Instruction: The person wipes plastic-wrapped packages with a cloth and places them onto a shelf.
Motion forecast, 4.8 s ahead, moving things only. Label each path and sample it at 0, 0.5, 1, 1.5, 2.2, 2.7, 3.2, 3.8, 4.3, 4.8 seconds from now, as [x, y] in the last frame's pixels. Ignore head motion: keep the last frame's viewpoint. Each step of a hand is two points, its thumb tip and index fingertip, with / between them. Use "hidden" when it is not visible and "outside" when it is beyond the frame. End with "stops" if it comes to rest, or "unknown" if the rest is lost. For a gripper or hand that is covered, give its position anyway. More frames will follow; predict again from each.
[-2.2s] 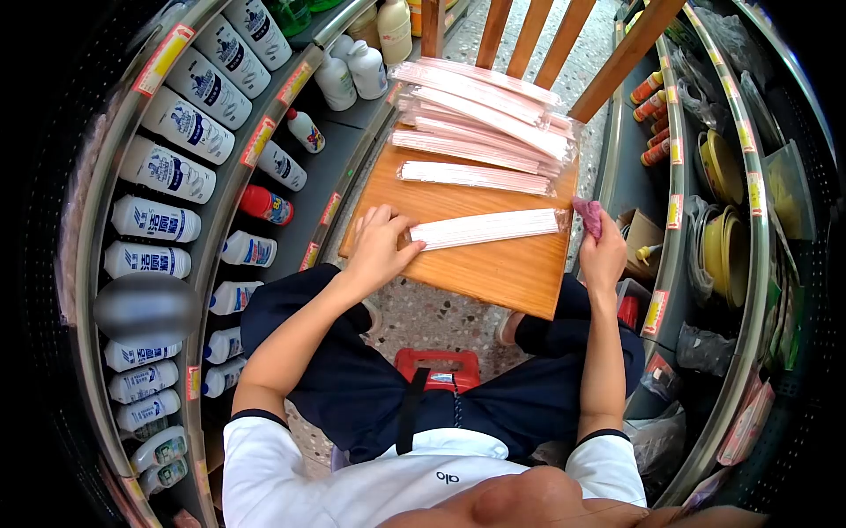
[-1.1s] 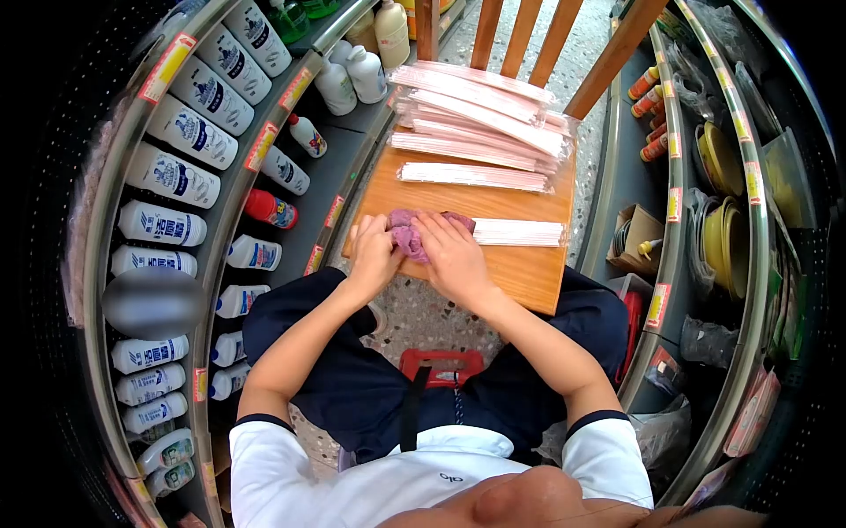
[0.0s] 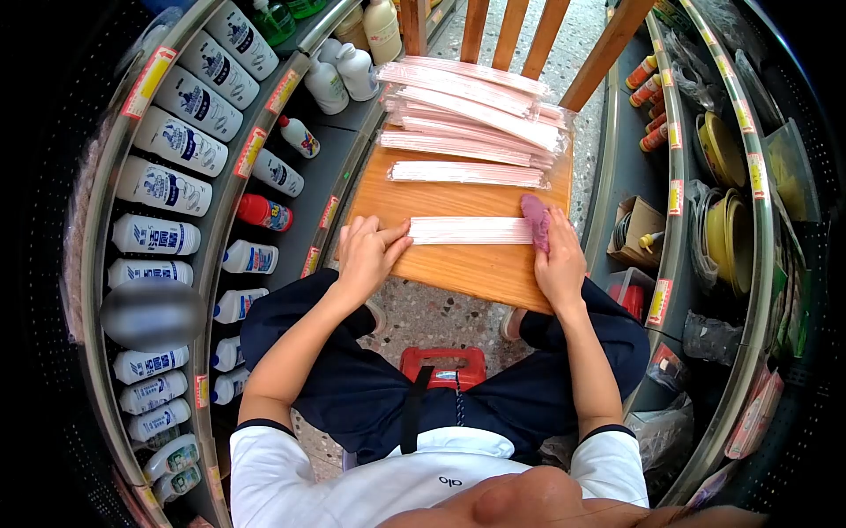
purple cloth: [535, 220] [567, 214] [589, 196] [590, 182] [504, 191] [502, 197] stops
plastic-wrapped pack of pink straws: [481, 231] [482, 231] [486, 233] [473, 229] [57, 314] [55, 372] [60, 340] [67, 316] [67, 316] [53, 310]
left hand: [408, 241]/[406, 224] [407, 238]/[405, 214] [420, 234]/[413, 224] [402, 248]/[401, 233] [99, 401]/[93, 396] [67, 394]/[64, 392] [67, 338]/[68, 337] [68, 309]/[73, 324] [66, 300]/[75, 321] [46, 299]/[42, 298]
right hand: [545, 241]/[550, 209] [571, 232]/[574, 213] [594, 206]/[599, 182] [595, 192]/[599, 165] [510, 196]/[509, 169] [510, 208]/[503, 177] [513, 210]/[514, 174] [512, 214]/[508, 180] stops

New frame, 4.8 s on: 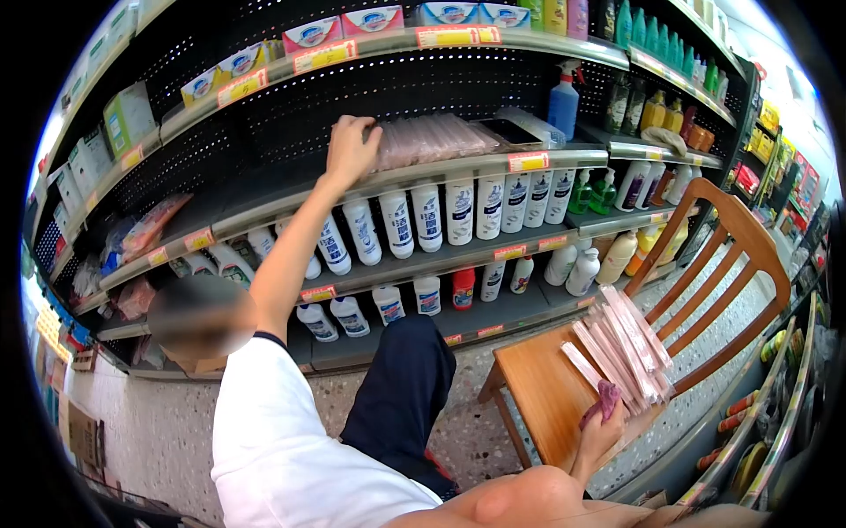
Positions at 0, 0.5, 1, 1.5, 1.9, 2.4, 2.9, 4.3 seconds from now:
purple cloth: [605, 400] [611, 396] [615, 394] [567, 374] [548, 377] [589, 400] [608, 423] [646, 418]
plastic-wrapped pack of pink straws: [377, 143] [349, 156] stops
plastic-wrapped pack of pink straws: [584, 368] [584, 368] [592, 378] [596, 400] [589, 399] [582, 399] [584, 406] [582, 417]
left hand: [379, 131]/[371, 124] [553, 316]/[561, 307] [560, 357]/[568, 345] [542, 386]/[551, 377] [530, 384]/[533, 379] [538, 380]/[547, 374] [539, 378]/[548, 372] [541, 385]/[547, 386]
right hand: [604, 409]/[615, 394] [608, 406]/[624, 391] [614, 406]/[628, 391] [564, 393]/[580, 372] [545, 398]/[558, 375] [583, 420]/[597, 401] [603, 438]/[619, 424] [646, 423]/[659, 412]

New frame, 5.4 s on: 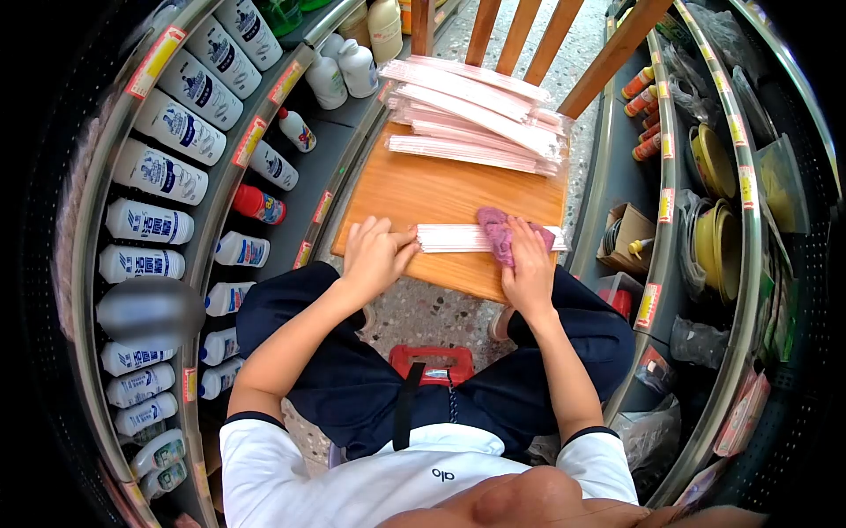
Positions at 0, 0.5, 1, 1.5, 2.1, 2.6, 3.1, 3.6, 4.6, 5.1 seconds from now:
purple cloth: [500, 232] [538, 229] [574, 228] [589, 217] [565, 215] [566, 198] [474, 175] [446, 202] [452, 204] [478, 174]
plastic-wrapped pack of pink straws: [482, 238] [487, 239] [490, 238] [489, 239] [483, 241] [481, 248] [110, 309] hidden [58, 321] [59, 315]
left hand: [415, 248]/[413, 231] [414, 248]/[412, 234] [414, 247]/[412, 223] [419, 238]/[412, 222] [431, 251]/[418, 228] [425, 253]/[416, 231] [132, 378]/[111, 377] unknown
right hand: [510, 258]/[510, 224] [546, 251]/[553, 220] [574, 238]/[574, 233] [586, 223]/[582, 215] [565, 221]/[559, 214] [569, 203]/[561, 191] [482, 188]/[471, 172] [455, 209]/[438, 188] [463, 212]/[445, 190] [485, 185]/[474, 170]

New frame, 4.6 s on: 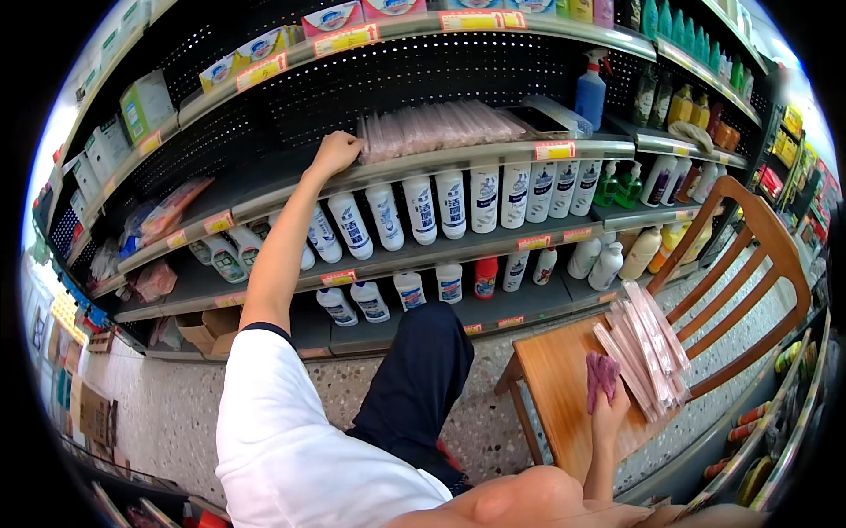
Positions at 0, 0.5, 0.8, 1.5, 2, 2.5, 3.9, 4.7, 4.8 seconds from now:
purple cloth: [601, 378] [625, 375] [648, 387] [645, 382] [637, 384] [554, 367] [636, 445] [552, 373] [553, 376]
plastic-wrapped pack of pink straws: [624, 370] [624, 370] [624, 370] [623, 359] [607, 376] [590, 404] [593, 403] [600, 412] [601, 414]
left hand: [361, 140]/[357, 145] [487, 190]/[493, 179] [583, 320]/[593, 313] [598, 334]/[603, 329] [572, 367]/[582, 361] [535, 385]/[546, 377] [549, 382]/[558, 377] [547, 369]/[551, 364] [545, 369]/[548, 366]
right hand: [603, 385]/[605, 368] [623, 383]/[625, 372] [645, 392]/[649, 383] [640, 390]/[647, 381] [632, 394]/[642, 381] [546, 386]/[568, 361] [629, 457]/[641, 447] [547, 393]/[561, 367] [548, 396]/[564, 370]

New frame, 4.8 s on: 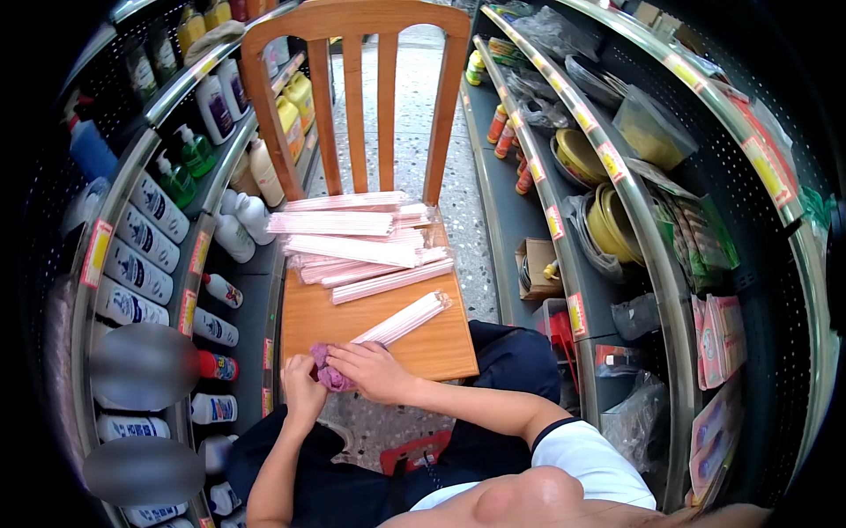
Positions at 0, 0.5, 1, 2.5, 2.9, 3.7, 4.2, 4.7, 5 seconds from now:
purple cloth: [332, 368] [375, 339] [428, 301] [358, 309] [330, 356] [385, 333] [424, 303] [435, 298] [430, 299]
plastic-wrapped pack of pink straws: [397, 326] [391, 330] [383, 336] [362, 335] [386, 331] [388, 334] [382, 338] [373, 342] [334, 358]
left hand: [321, 370]/[319, 365] [336, 373]/[324, 363] [333, 372]/[323, 363] [326, 367]/[323, 353] [336, 383]/[327, 368] [339, 377]/[330, 362] [338, 377]/[329, 363] [328, 376]/[318, 372] [294, 401]/[290, 402]
right hand: [353, 379]/[328, 356] [397, 352]/[377, 331] [447, 315]/[435, 295] [379, 319]/[362, 295] [359, 366]/[333, 343] [409, 345]/[392, 322] [445, 316]/[431, 293] [449, 314]/[439, 291] [447, 314]/[440, 294]

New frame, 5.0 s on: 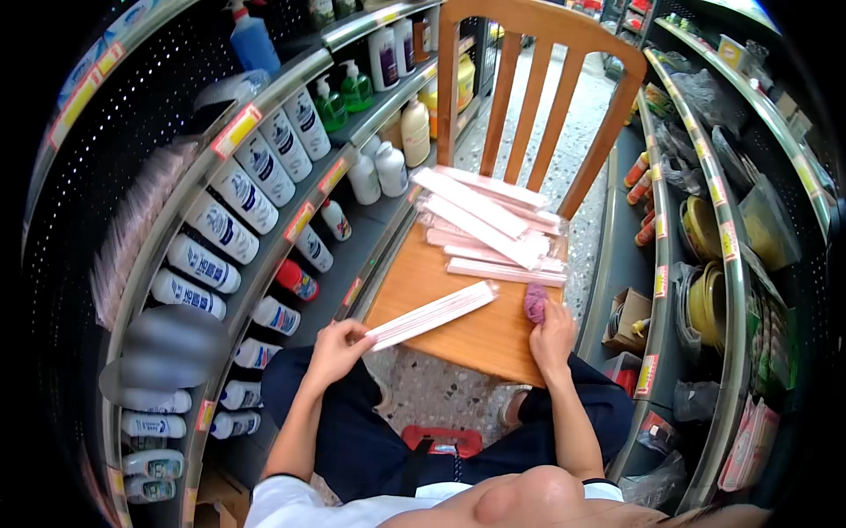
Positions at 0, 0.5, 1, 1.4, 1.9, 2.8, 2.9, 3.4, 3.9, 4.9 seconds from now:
purple cloth: [535, 302] [482, 302] [465, 294] [471, 293] [470, 293] [487, 284] [490, 281] [501, 280] [542, 273] [428, 314]
plastic-wrapped pack of pink straws: [431, 315] [260, 278] [56, 339] [80, 319] [89, 317] hidden hidden hidden hidden hidden
plastic-wrapped pack of pink straws: [471, 202] [471, 202] [471, 202] [471, 202] [471, 202] [471, 202] [471, 202] [478, 211] [483, 247] [492, 325]
left hand: [372, 339]/[367, 338] [237, 366]/[232, 364] [76, 391]/[73, 393] [85, 339]/[82, 337] [94, 324]/[97, 322] [428, 257]/[429, 242] [431, 227]/[427, 212] [426, 174]/[424, 185] [417, 212]/[416, 209] [422, 312]/[426, 313]
right hand: [544, 322]/[545, 301] [494, 318]/[488, 297] [479, 309]/[473, 286] [484, 310]/[479, 286] [483, 311]/[477, 286] [501, 301]/[499, 275] [503, 298]/[502, 274] [515, 296]/[514, 270] [549, 290]/[557, 268] [447, 335]/[432, 305]

